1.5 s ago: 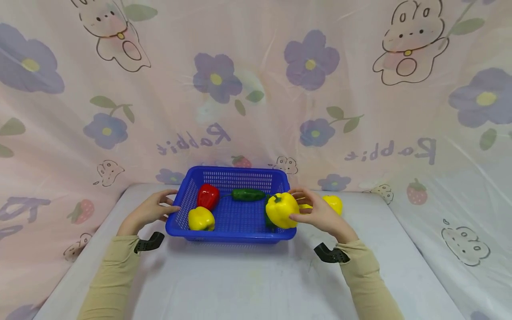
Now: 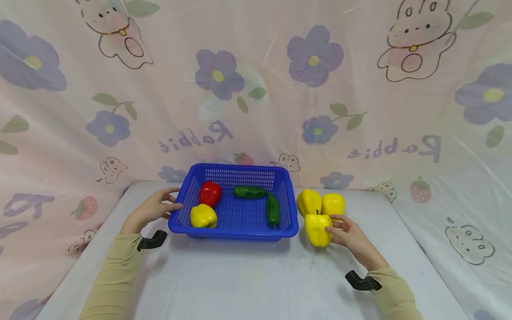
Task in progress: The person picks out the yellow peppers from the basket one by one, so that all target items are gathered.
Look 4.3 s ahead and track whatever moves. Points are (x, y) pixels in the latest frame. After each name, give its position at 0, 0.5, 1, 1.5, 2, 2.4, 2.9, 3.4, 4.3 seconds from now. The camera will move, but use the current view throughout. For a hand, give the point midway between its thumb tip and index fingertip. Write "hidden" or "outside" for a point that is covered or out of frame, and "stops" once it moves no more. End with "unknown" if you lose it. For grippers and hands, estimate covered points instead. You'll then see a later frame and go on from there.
right hand: (331, 223) (327, 225) (326, 228) (326, 228) (330, 227) (333, 228) (340, 221) (329, 207) (277, 198)

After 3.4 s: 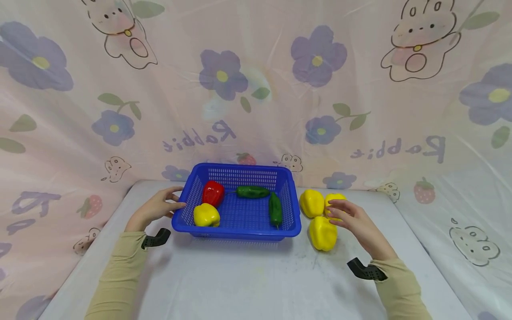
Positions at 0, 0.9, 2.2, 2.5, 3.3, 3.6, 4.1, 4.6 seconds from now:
right hand: (332, 207) (280, 198) (219, 208) (214, 213) (207, 214) (211, 214) (212, 216) (209, 220)

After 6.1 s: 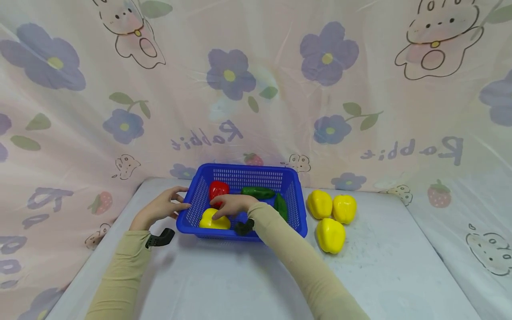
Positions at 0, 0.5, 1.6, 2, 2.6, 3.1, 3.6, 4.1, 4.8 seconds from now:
yellow bell pepper: (214, 220) (221, 220) (229, 218) (237, 212) (255, 203) (277, 203) (312, 203) (343, 211) (362, 225)
right hand: (213, 215) (215, 219) (226, 212) (235, 205) (256, 195) (280, 194) (318, 193) (351, 201) (372, 215)

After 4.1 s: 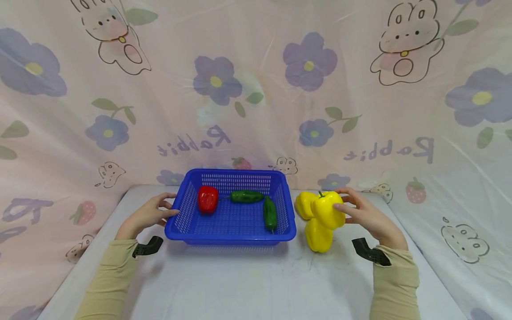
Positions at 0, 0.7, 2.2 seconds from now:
yellow bell pepper: (328, 210) (346, 222) hidden
right hand: (336, 200) (356, 213) unknown

